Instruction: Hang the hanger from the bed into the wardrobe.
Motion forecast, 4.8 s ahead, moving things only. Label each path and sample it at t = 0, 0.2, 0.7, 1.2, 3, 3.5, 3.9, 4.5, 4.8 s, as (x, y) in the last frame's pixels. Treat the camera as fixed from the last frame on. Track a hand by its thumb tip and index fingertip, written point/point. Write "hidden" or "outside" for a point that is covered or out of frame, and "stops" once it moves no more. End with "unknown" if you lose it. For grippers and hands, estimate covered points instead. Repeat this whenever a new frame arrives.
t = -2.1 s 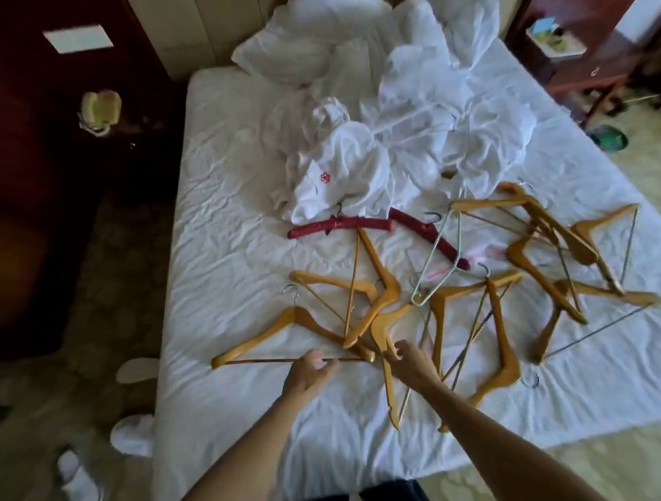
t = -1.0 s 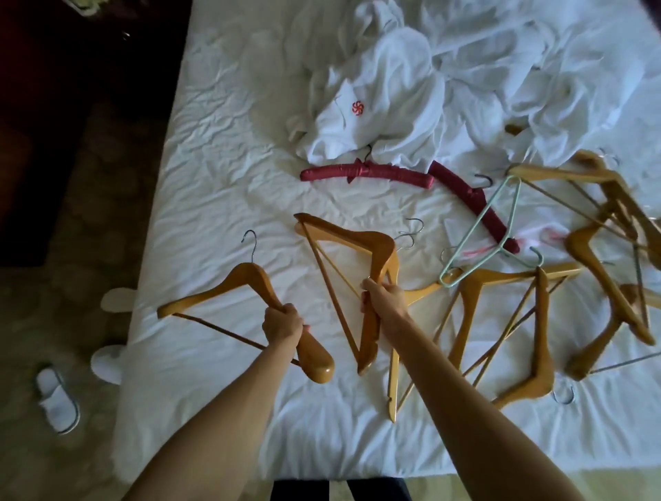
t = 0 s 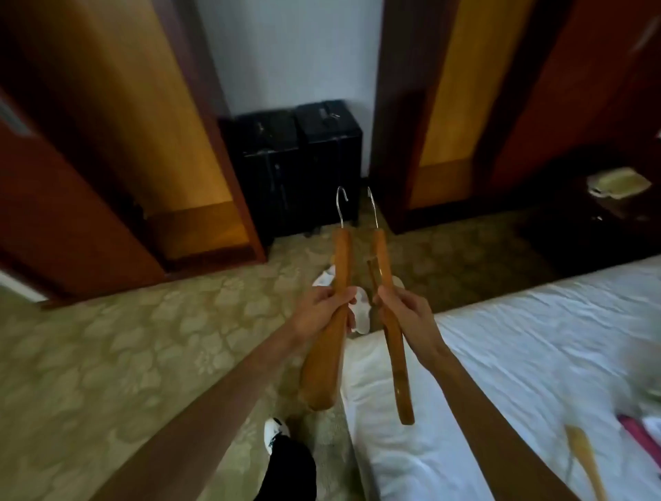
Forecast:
wide-shouldered wooden hanger: (337, 297) (237, 257) (89, 158) (77, 36) outside outside hidden hidden hidden
slim wooden hanger: (387, 294) (274, 245) (119, 143) (97, 24) hidden outside hidden hidden hidden
left hand: (354, 290)/(356, 310) (249, 249)/(256, 264) (96, 142)/(104, 164) (78, 18)/(92, 39) outside (142, 7)/(139, 19) (183, 145)/(175, 146) (132, 283)/(126, 275) (121, 328)/(119, 322)
right hand: (380, 287)/(374, 306) (272, 238)/(270, 259) (122, 142)/(124, 159) (88, 12)/(95, 35) unknown

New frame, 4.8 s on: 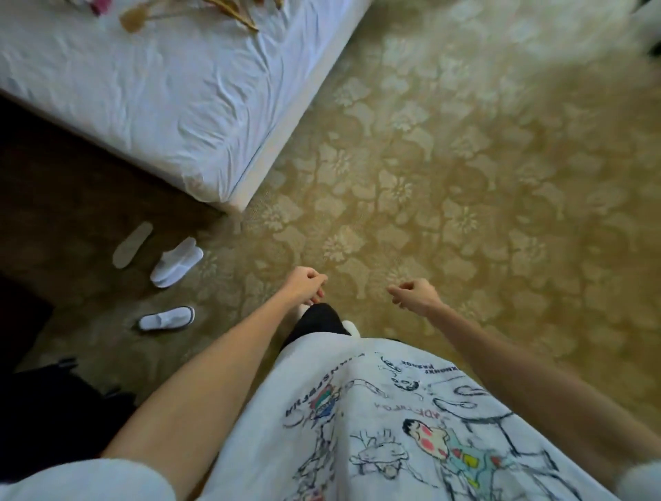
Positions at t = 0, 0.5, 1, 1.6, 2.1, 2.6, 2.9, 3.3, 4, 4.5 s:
left hand: (322, 278)/(322, 287) (327, 152)/(328, 157) outside outside outside outside outside outside outside outside
right hand: (389, 288)/(393, 300) (373, 100)/(375, 110) (440, 4)/(440, 11) outside outside outside outside outside outside outside

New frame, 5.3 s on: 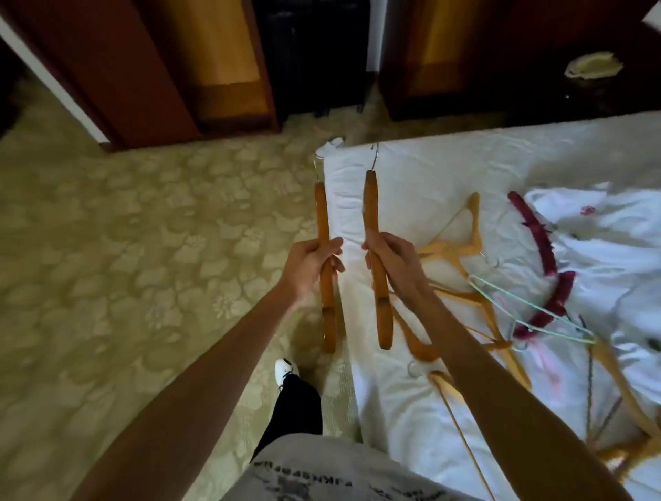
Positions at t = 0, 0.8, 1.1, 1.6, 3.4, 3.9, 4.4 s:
slim glossy wooden hanger: (324, 253) (185, 75) (183, 5) outside outside outside outside
slim glossy wooden hanger: (375, 248) (200, 55) outside outside outside outside outside
left hand: (341, 243)/(340, 259) (194, 66)/(202, 79) outside/(198, 11) outside outside outside outside
right hand: (369, 233)/(364, 255) (199, 53)/(200, 69) outside outside outside unknown

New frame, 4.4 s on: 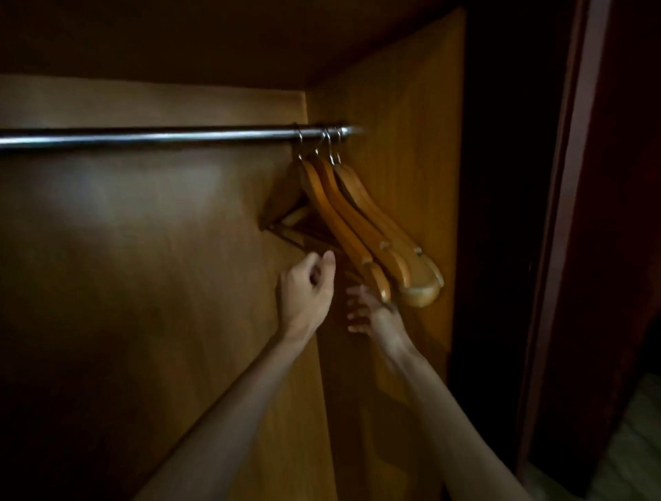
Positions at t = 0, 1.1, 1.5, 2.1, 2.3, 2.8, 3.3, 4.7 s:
left hand: (328, 253)/(322, 283) outside unknown
right hand: (362, 289)/(347, 293) outside unknown

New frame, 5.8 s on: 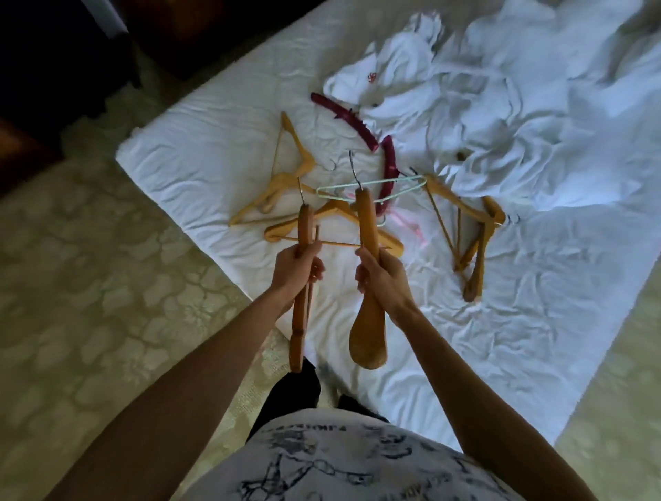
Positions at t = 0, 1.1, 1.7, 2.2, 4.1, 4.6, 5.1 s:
slim notched wooden hanger: (304, 271) outside outside outside outside outside outside
wide-shouldered wooden hanger: (369, 263) outside outside outside hidden hidden outside
left hand: (320, 243)/(322, 259) outside outside outside outside outside outside
right hand: (361, 251)/(357, 262) outside outside outside unknown

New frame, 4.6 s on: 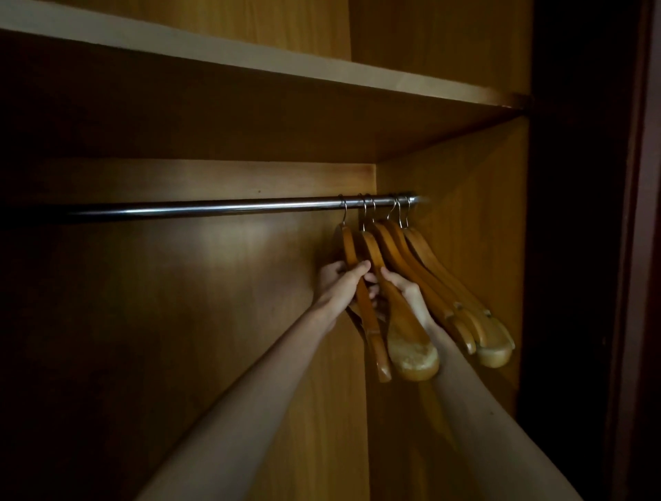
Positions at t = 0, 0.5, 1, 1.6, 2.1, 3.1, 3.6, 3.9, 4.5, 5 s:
left hand: (367, 262)/(370, 273) (355, 367)/(357, 384) outside unknown

